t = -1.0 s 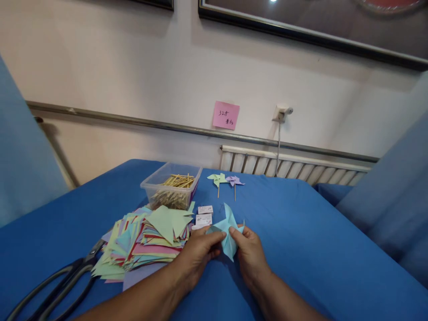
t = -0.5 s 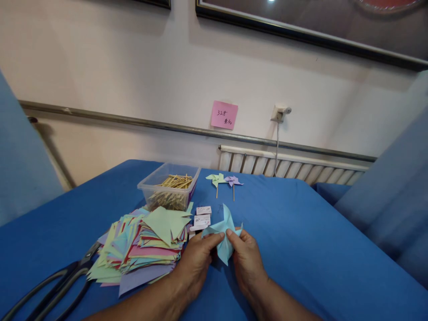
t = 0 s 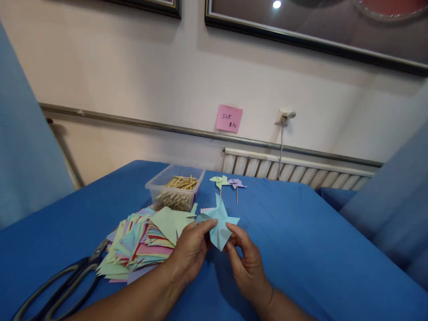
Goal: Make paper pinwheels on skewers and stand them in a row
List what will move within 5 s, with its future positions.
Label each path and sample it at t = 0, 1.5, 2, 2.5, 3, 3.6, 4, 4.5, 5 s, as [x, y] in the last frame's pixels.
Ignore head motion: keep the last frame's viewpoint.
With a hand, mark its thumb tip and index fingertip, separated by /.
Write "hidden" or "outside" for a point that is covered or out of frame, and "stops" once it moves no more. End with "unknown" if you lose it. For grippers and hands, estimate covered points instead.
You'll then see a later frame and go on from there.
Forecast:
light blue paper pinwheel: [219, 223] [225, 228] [229, 230] [229, 230] [229, 231] [229, 239] [233, 233] [232, 233] [230, 235]
left hand: [218, 219]/[221, 222] [226, 228]/[225, 229] [231, 233]/[230, 233] [232, 233]/[231, 234] [232, 234]/[230, 236] [230, 241]/[227, 242] [231, 237]/[228, 240] [232, 235]/[230, 240] [231, 237]/[227, 244]
right hand: [230, 247]/[228, 227] [234, 233]/[235, 236] [233, 233]/[236, 240] [233, 234]/[235, 240] [232, 234]/[235, 240] [233, 236]/[229, 237] [234, 232]/[229, 231] [232, 233]/[227, 230] [229, 235]/[226, 232]

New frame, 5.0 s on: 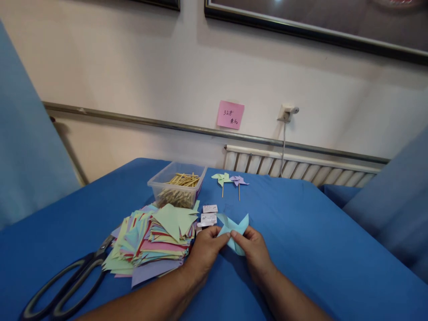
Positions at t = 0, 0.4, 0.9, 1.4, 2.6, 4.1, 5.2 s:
light blue paper pinwheel: [233, 232] [231, 233] [240, 246] [262, 279] [260, 274] [233, 229] [233, 229]
left hand: [234, 233]/[230, 240] [231, 234]/[228, 241] [237, 246]/[232, 251] [257, 284]/[248, 284] [254, 275]/[251, 276] [231, 229]/[230, 234] [234, 233]/[232, 239]
right hand: [232, 232]/[228, 229] [243, 223]/[233, 226] [248, 218]/[247, 223] [222, 238]/[219, 234] [204, 238]/[200, 235] [242, 231]/[246, 232] [240, 242]/[238, 244]

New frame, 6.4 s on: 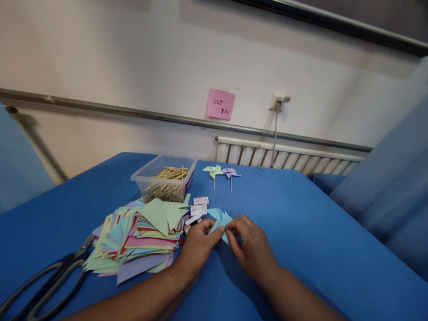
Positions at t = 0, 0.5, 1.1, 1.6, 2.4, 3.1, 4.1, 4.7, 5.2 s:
light blue paper pinwheel: [221, 223] [222, 223] [223, 223] [223, 223] [222, 222] [222, 222] [223, 226] [225, 239] [224, 235]
left hand: [225, 226]/[223, 232] [223, 224]/[221, 230] [223, 226]/[223, 232] [222, 228]/[222, 232] [223, 229]/[221, 233] [222, 229]/[222, 231] [222, 232]/[225, 230] [224, 241]/[228, 235] [218, 238]/[225, 233]
right hand: [231, 233]/[227, 232] [235, 230]/[230, 227] [233, 230]/[226, 229] [232, 232]/[227, 233] [233, 232]/[228, 235] [232, 234]/[227, 236] [231, 231]/[229, 211] [236, 237]/[230, 233] [237, 236]/[230, 234]

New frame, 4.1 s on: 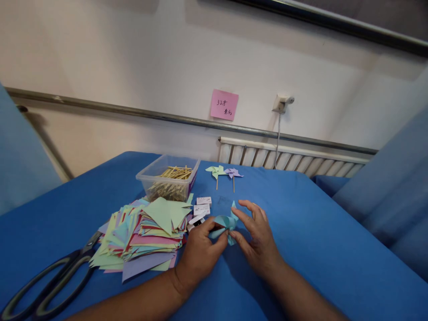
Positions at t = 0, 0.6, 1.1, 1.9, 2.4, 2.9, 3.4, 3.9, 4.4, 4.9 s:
light blue paper pinwheel: [227, 226] [228, 238] [228, 235] stops
left hand: [226, 232]/[229, 230] [227, 241]/[231, 235] [221, 237]/[228, 233] stops
right hand: [235, 231]/[233, 211] [239, 236]/[234, 233] [240, 235]/[234, 233] [240, 236]/[234, 236] stops

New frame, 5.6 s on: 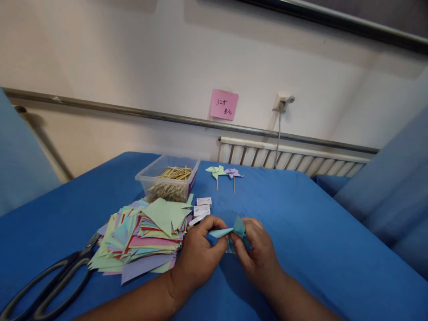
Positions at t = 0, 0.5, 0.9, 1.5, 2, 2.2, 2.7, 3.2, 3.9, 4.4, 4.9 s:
light blue paper pinwheel: [231, 233] [234, 221] [225, 214] [217, 216] [216, 216] [216, 217] [215, 221] [223, 228] [222, 230] [216, 217] [222, 216]
wooden skewer: hidden hidden hidden hidden hidden hidden hidden hidden hidden [229, 225] [228, 250]
left hand: [225, 236]/[228, 235] [229, 237]/[230, 223] [231, 233]/[230, 221] [222, 220]/[224, 216] [222, 219]/[222, 225] [222, 220]/[222, 227] [222, 222]/[222, 227] [224, 227]/[226, 232] [225, 228]/[223, 235] [221, 219]/[221, 225] [227, 217]/[224, 225]
right hand: [237, 238]/[232, 237] [244, 232]/[240, 230] [232, 240]/[227, 219] [220, 254]/[219, 224] [226, 243]/[219, 222] [227, 241]/[219, 224] [231, 237]/[223, 226] [176, 177]/[171, 176] [172, 180]/[169, 179] [229, 213]/[225, 219] [225, 231]/[222, 241]

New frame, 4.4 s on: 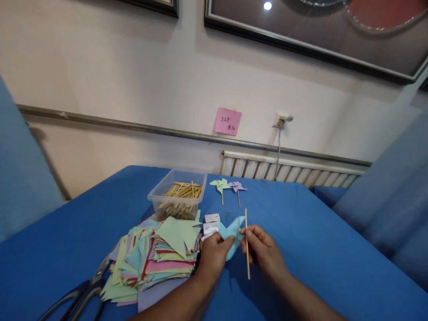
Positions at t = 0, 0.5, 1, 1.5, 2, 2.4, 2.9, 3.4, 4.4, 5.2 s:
wooden skewer: [247, 243] [247, 270] [246, 272] [247, 272] [250, 274] [250, 273] [250, 275] [248, 275] stops
right hand: [247, 231]/[242, 237] [243, 250]/[239, 260] [242, 251]/[238, 261] [243, 252]/[238, 262] [244, 250]/[238, 261] [245, 250]/[239, 260] [244, 252]/[240, 262] [244, 253]/[240, 263] [243, 256]/[243, 266] [242, 257]/[244, 265]

